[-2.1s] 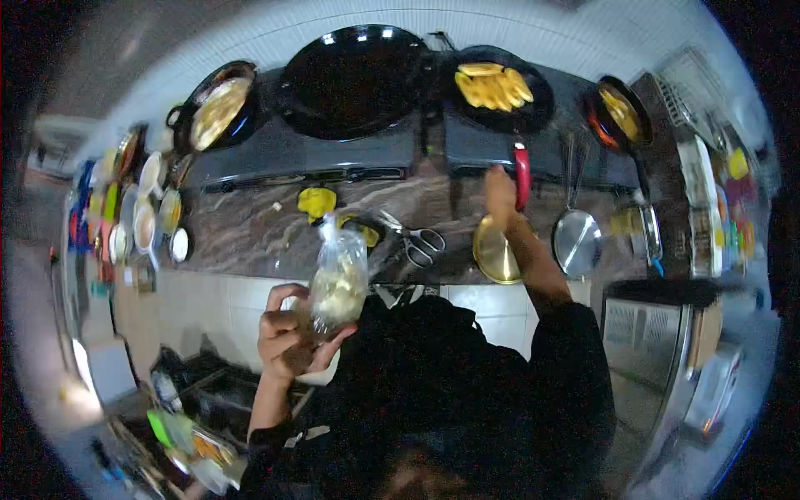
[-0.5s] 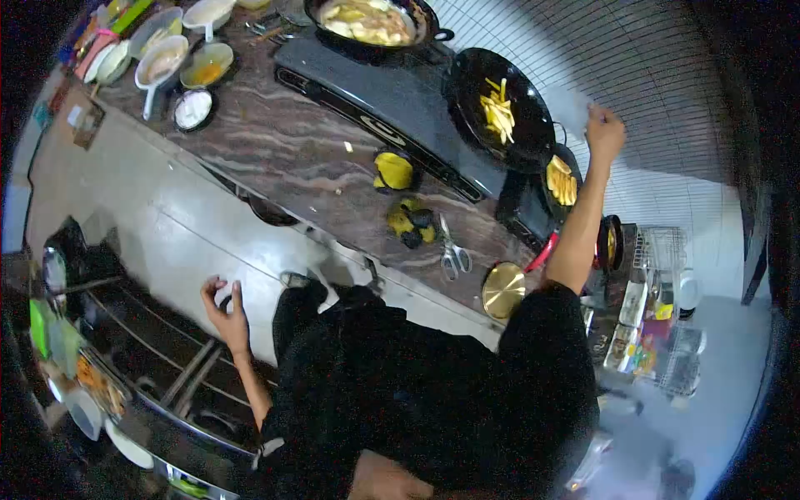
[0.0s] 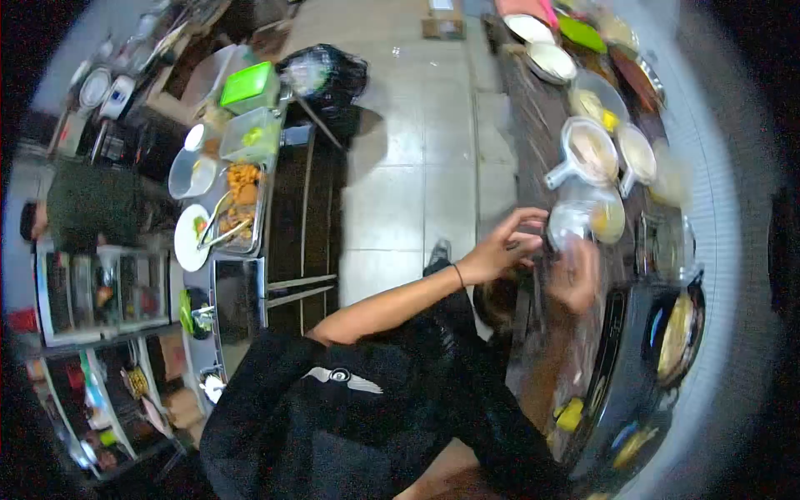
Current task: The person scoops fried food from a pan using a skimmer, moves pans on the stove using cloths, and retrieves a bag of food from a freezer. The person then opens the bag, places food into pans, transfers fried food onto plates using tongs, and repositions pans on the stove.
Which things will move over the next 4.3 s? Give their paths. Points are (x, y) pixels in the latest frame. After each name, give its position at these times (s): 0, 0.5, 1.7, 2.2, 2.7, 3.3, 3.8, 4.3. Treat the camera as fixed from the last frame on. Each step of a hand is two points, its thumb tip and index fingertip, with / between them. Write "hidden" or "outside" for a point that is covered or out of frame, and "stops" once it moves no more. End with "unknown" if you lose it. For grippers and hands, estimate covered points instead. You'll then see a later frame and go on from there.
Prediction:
clear plastic bag: (570, 225) (307, 51) hidden hidden hidden hidden hidden hidden
left hand: (525, 242)/(529, 216) (313, 64)/(311, 72) (472, 418)/(473, 411) (458, 445)/(457, 441) (428, 464)/(431, 462) (447, 471)/(447, 469) (429, 465)/(430, 461) (428, 465)/(426, 463)
right hand: (562, 257)/(577, 238) (429, 201)/(442, 194) outside outside outside outside outside outside

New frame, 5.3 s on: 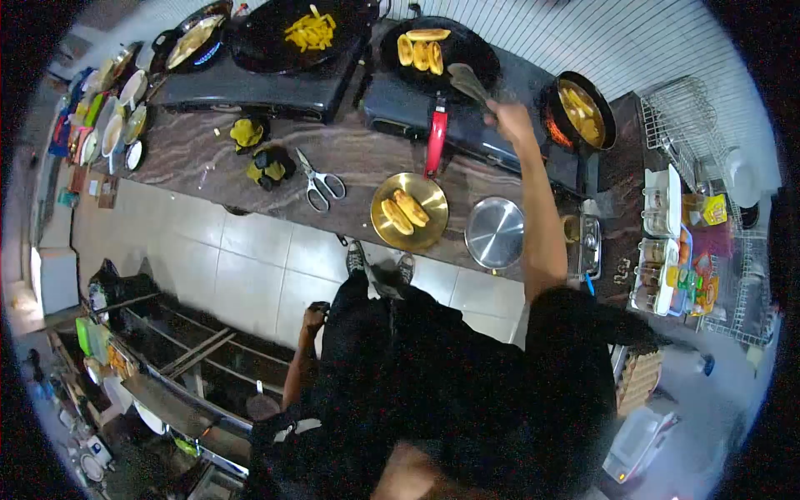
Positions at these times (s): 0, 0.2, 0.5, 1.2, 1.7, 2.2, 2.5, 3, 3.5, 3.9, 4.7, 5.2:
metal tongs: (472, 87) (448, 62) (463, 78) (461, 208) (470, 88) (439, 50) (507, 85) (511, 250) (452, 77) (404, 46) (525, 250) (499, 104)
fried banana piece: (435, 57) (434, 54) (443, 58) (420, 198) stops
fried banana piece: (420, 55) (420, 55) (420, 55) (420, 55) (420, 55) (419, 48) (477, 63) (484, 234) stops
fried banana piece: (405, 50) (405, 50) (405, 50) (405, 50) (405, 50) (405, 50) (405, 50) (405, 50) (405, 50) (390, 37) (495, 229) (492, 229)
left hand: (328, 308)/(329, 304) (319, 303)/(323, 303) (317, 314)/(322, 312) (324, 298)/(325, 296) (330, 314)/(330, 309) (322, 316)/(325, 313) (317, 305)/(319, 303) (332, 292)/(333, 289) (329, 294)/(333, 288) (310, 320)/(314, 319) (334, 286)/(338, 284) (323, 305)/(326, 299)
right hand: (490, 107)/(490, 120) (466, 69)/(463, 80) (483, 100)/(482, 110) (471, 226)/(473, 218) (486, 106)/(488, 120) (450, 66)/(457, 69) (514, 116)/(510, 122) (519, 274)/(521, 274) (470, 99)/(468, 113) (417, 56)/(417, 65) (534, 274)/(537, 268) (520, 137)/(527, 119)

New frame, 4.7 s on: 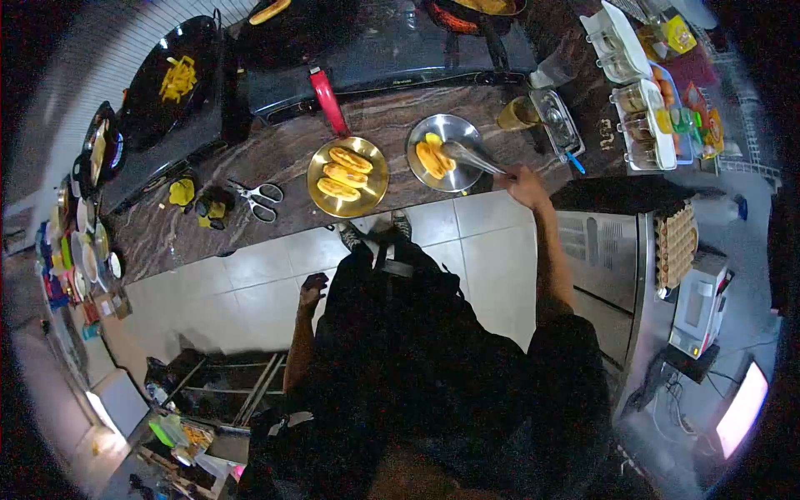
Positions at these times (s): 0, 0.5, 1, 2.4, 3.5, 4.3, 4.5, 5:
metal tongs: (474, 159) (335, 38) (269, 0) (450, 179) hidden hidden hidden hidden
fried banana piece: (338, 190) (338, 190) (338, 190) (338, 190) (331, 220) (238, 393) (219, 409) (156, 395)
fried banana piece: (345, 175) (345, 175) (345, 175) (345, 175) (335, 203) (233, 381) (213, 400) (152, 387)
fried banana piece: (350, 160) (350, 160) (350, 160) (350, 160) (337, 188) (225, 371) (204, 393) (145, 382)
fried banana piece: (429, 160) (429, 160) (429, 160) (429, 160) (429, 160) (311, 258) (257, 303) (167, 333)
fried banana piece: (440, 151) (438, 153) (438, 153) (438, 153) (438, 153) (312, 245) (254, 291) (163, 324)
fried banana piece: (270, 10) (270, 10) (259, 4) (448, 143) (448, 143) (312, 232) (253, 280) (160, 317)
gold metal plate: (348, 176) (348, 176) (348, 176) (348, 176) (337, 205) (233, 383) (214, 403) (151, 388)
silver metal plate: (446, 152) (446, 152) (446, 152) (446, 152) (446, 152) (315, 242) (257, 287) (164, 320)
left hand: (320, 279)/(324, 276) (324, 299)/(326, 293) (331, 329)/(340, 321) (325, 222)/(323, 222) (333, 234)/(320, 239) (248, 399)/(244, 402) (230, 415)/(228, 417) (168, 402)/(167, 403)
right hand: (500, 179)/(504, 171) (380, 53)/(377, 30) (290, 2)/outside (477, 199)/(476, 188) (438, 119)/(446, 113) (346, 267)/(347, 265) (281, 302)/(283, 303) (169, 320)/(170, 318)

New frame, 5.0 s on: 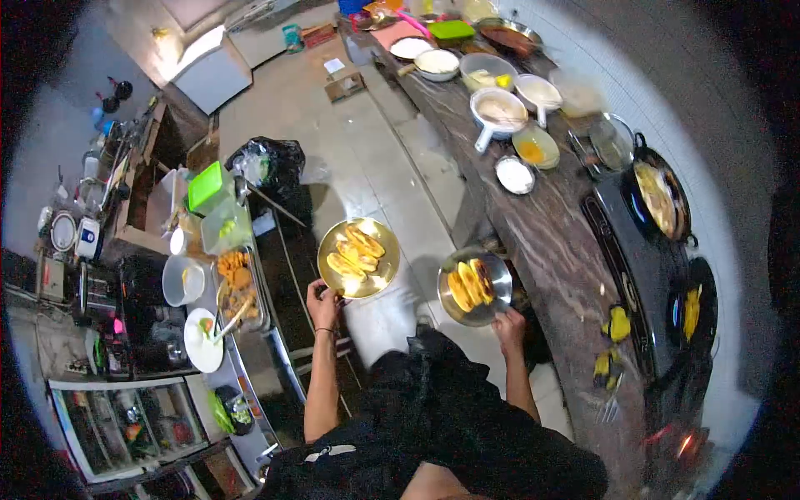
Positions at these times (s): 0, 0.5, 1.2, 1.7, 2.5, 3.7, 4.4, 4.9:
fried banana piece: (345, 266) (295, 127) (371, 33) (381, 31) (381, 31) hidden hidden hidden
fried banana piece: (356, 255) (304, 120) (379, 32) (389, 32) (389, 32) hidden hidden hidden
fried banana piece: (365, 241) (310, 111) (386, 30) (397, 32) (397, 32) hidden hidden hidden
fried banana piece: (459, 291) (379, 111) (389, 34) (377, 21) (430, 11) hidden hidden hidden
fried banana piece: (470, 284) (389, 106) (397, 33) (382, 23) (434, 12) hidden hidden hidden
fried banana piece: (481, 280) (398, 102) (405, 34) (386, 26) (436, 15) hidden hidden hidden
gold metal plate: (359, 257) (305, 120) (379, 31) (387, 30) (387, 30) hidden hidden hidden
silver metal plate: (476, 286) (393, 108) (399, 36) (382, 25) (435, 13) hidden hidden hidden
flat black pan with red handle: (693, 386) (693, 386) (693, 386) (693, 386) (693, 386) (693, 386) (695, 389) (675, 419)
left hand: (333, 287)/(327, 283) (288, 143)/(283, 143) (362, 38)/(360, 37) (362, 33)/(364, 36) (343, 66)/(342, 70) (524, 346)/(530, 354) (592, 453)/(596, 447) (536, 497)/(533, 492)
right hand: (499, 315)/(497, 312) (411, 124)/(411, 124) (403, 54)/(403, 54) (375, 45)/(376, 45) (391, 37)/(394, 36) (381, 349)/(382, 345) (657, 433)/(661, 435) (636, 465)/(641, 465)

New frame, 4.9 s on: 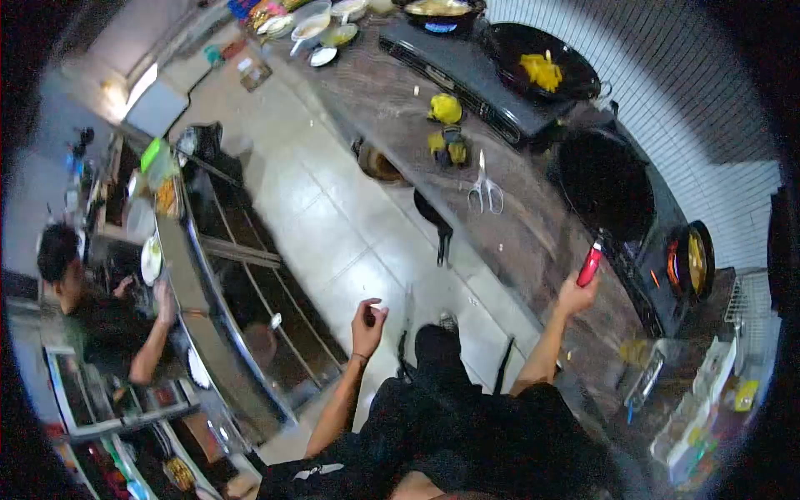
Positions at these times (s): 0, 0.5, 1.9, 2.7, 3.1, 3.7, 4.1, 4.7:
flat black pan with red handle: (605, 187) (423, 303) (491, 264) (491, 264) (491, 264) hidden hidden hidden
deep black pan with black handle: (429, 207) (429, 207) (429, 207) (427, 239) (397, 287) (479, 244) (634, 160) (651, 137)
left hand: (387, 311)/(380, 305) (395, 437)/(388, 434) (402, 336)/(390, 325) (401, 359)/(387, 348) (379, 416)/(369, 411) (392, 342)/(383, 332) (551, 215)/(547, 202) (577, 207)/(569, 204)
right hand: (578, 271)/(590, 271) (464, 369)/(470, 369) (472, 280)/(477, 276) (436, 285)/(439, 288) (422, 343)/(426, 344) (498, 364)/(499, 370) (617, 262)/(611, 274) (628, 198)/(621, 213)

